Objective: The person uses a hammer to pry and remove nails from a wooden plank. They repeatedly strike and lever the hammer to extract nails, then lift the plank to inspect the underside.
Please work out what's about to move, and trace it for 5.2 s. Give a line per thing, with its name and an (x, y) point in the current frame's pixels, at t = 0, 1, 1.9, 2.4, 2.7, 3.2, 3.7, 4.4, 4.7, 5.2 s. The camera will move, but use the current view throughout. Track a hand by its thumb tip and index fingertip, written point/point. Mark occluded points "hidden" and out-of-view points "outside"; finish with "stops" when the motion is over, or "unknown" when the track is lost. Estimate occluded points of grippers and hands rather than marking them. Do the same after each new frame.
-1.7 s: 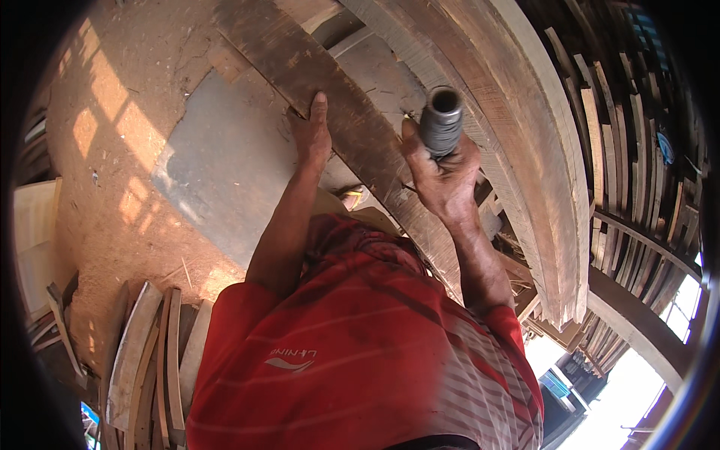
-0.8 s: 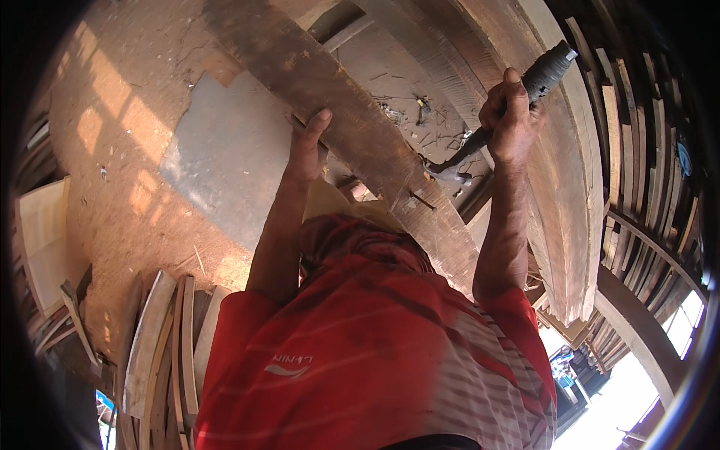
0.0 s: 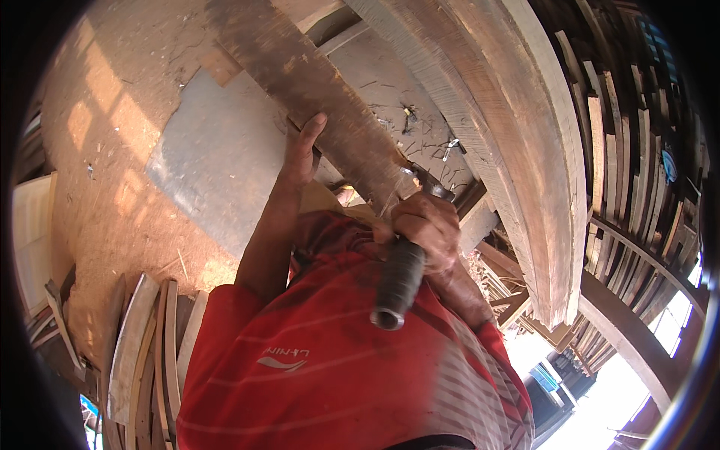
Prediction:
claw hammer with black pipe handle: (414, 242) (504, 154) (470, 106) (525, 204) (500, 276) (490, 281) (495, 283) (482, 303) stops
long dark plank with nails: (354, 137) (363, 159) (374, 170) (377, 168) (383, 184) (374, 188) (380, 192) (372, 156) stops
left hand: (325, 114)/(322, 93) (320, 118)/(323, 97) (317, 124)/(324, 103) (320, 123)/(328, 105) (310, 113)/(323, 102) (289, 102)/(304, 100) (303, 110)/(298, 134) outside unknown
right hand: (375, 222)/(400, 221) (529, 121)/(522, 137) (476, 38)/(474, 62) (521, 176)/(521, 178) (504, 255)/(499, 262) (492, 264)/(491, 271) (497, 255)/(494, 269) (516, 311)/(498, 300) (522, 313)/(499, 306) (507, 313)/(490, 303)

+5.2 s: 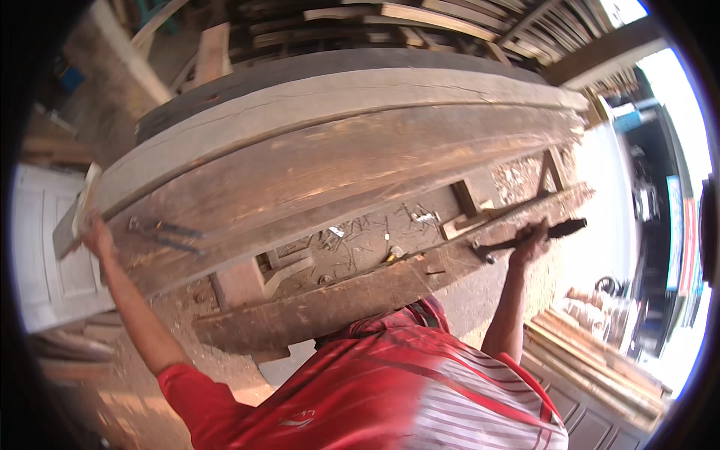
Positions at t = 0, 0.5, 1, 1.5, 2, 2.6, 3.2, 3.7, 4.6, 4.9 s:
claw hammer with black pipe handle: (526, 237) (526, 256) (523, 251) (518, 229) (496, 228) (525, 252) (521, 269) (512, 277) (558, 243) (554, 272)
small pale wooden block: (85, 200) (81, 193) (77, 213) (131, 243) (425, 296) (437, 285) (445, 275) (447, 276) (437, 265) (437, 265)
left hand: (94, 205)/(87, 210) (84, 202)/(72, 191) (84, 218)/(67, 217) (119, 255)/(130, 238) (418, 322)/(396, 302) (430, 298)/(413, 290) (447, 285)/(419, 283) (447, 287)/(420, 285) (443, 281)/(428, 284) (442, 281)/(431, 286)
right hand: (547, 220)/(533, 229) (542, 244)/(530, 250) (540, 235)/(529, 240) (509, 211)/(505, 224) (480, 226)/(482, 222) (515, 267)/(512, 253) (501, 279)/(503, 267) (490, 294)/(487, 273) (578, 220)/(568, 217) (569, 253)/(555, 251)

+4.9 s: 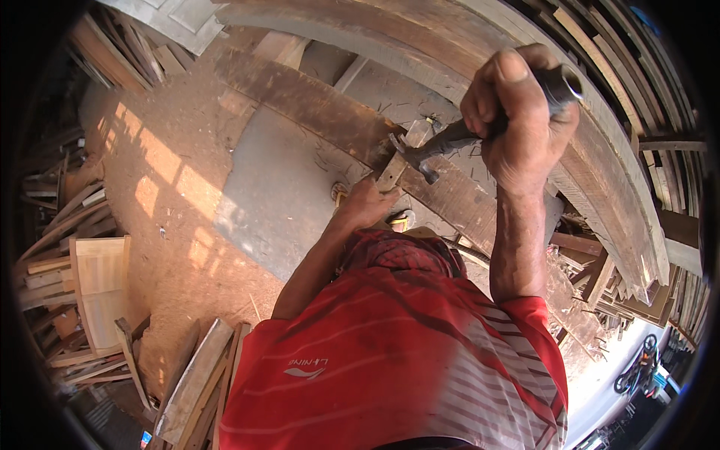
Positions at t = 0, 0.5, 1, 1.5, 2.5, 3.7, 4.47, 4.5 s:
claw hammer with black pipe handle: (478, 124) (375, 60) (395, 78) (398, 79) (532, 172) (458, 93) (460, 135) (462, 131)
small pale wooden block: (403, 156) (406, 168) (410, 170) (416, 176) (390, 175) (288, 67) outside outside
left hand: (396, 192)/(385, 192) (409, 196)/(391, 183) (411, 196)/(392, 191) (420, 201)/(401, 186) (380, 208)/(369, 188) (295, 83)/(293, 79) (380, 13)/outside (381, 11)/outside
right hand: (506, 59)/(493, 76) outside/(350, 18) (374, 26)/(388, 30) (351, 24)/(374, 35) (560, 168)/(550, 157) (444, 72)/(455, 84) (428, 121)/(439, 123) (437, 119)/(443, 122)

